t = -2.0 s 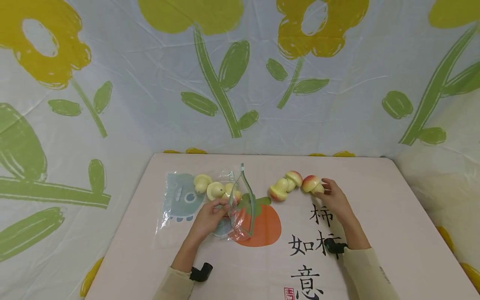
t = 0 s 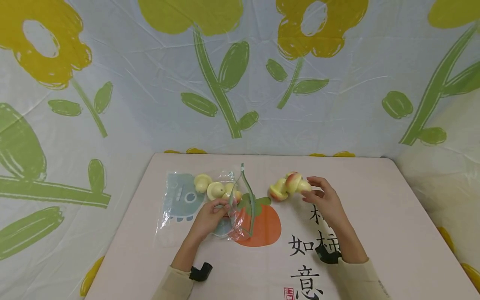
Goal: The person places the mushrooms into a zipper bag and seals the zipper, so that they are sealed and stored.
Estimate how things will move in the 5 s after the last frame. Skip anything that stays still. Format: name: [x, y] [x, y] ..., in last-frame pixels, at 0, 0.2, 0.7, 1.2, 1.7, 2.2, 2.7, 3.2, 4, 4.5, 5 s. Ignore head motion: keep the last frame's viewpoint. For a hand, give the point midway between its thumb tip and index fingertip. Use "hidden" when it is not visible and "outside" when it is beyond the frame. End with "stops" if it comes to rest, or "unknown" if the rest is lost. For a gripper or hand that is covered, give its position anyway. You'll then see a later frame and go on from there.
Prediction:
red-capped yellow mushroom: [298, 183] [288, 185] [264, 194] [250, 197] [246, 198] [242, 198] [243, 194] [238, 192] [233, 190] stops
right hand: [307, 185] [297, 187] [271, 194] [256, 195] [250, 196] [247, 197] [249, 194] [249, 194] [247, 196] [253, 196] [271, 190]

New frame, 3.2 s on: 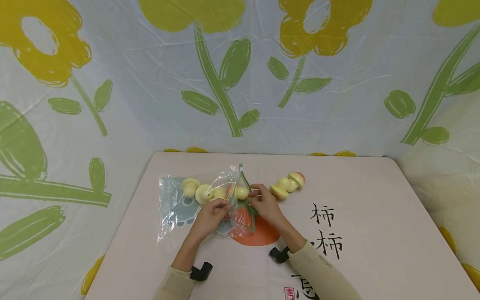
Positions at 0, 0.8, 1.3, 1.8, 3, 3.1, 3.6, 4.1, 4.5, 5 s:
right hand: [250, 193] [248, 195] [254, 195] [272, 190] [303, 172] [302, 173] [299, 175] [301, 175] [308, 174] [306, 176]

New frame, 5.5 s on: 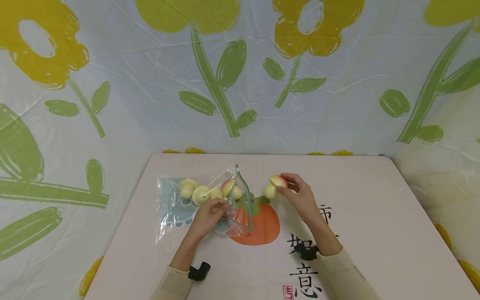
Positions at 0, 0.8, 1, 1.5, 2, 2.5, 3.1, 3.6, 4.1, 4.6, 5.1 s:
red-capped yellow mushroom: [275, 186] [245, 197] [243, 198] [237, 198] [235, 198] [230, 200] stops
right hand: [280, 182] [248, 192] [246, 194] [244, 194] [246, 195] [244, 198] [246, 195] [262, 189] [282, 178] [294, 171] [293, 178]

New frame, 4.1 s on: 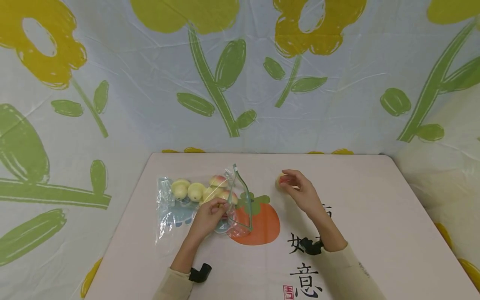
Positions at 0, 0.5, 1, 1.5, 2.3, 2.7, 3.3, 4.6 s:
red-capped yellow mushroom: [283, 182] [283, 182] [286, 184] [286, 184] [285, 183] [284, 184] [273, 185] [247, 195]
right hand: [283, 179] [295, 171] [294, 178] [292, 179] [291, 179] [291, 180] [277, 183] [249, 188]

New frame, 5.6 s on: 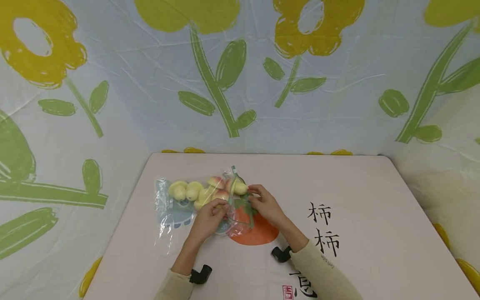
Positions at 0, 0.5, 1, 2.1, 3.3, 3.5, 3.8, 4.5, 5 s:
left hand: [230, 207] [230, 206] [231, 207] [232, 207] [244, 204] [247, 207] [250, 212] [238, 182] [230, 159]
right hand: [249, 193] [244, 194] [242, 192] [239, 198] [253, 195] [253, 194] [255, 193] [257, 188] [258, 185]

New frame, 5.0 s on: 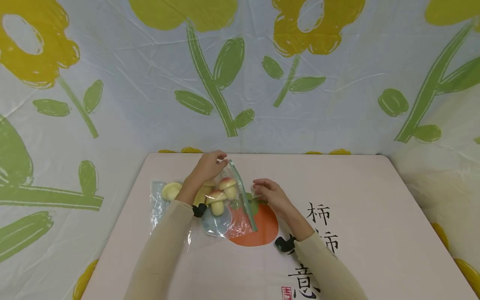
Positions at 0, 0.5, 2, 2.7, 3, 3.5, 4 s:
right hand: [256, 185] [254, 176] [233, 166] [233, 165] [233, 165] [234, 167] [236, 171]

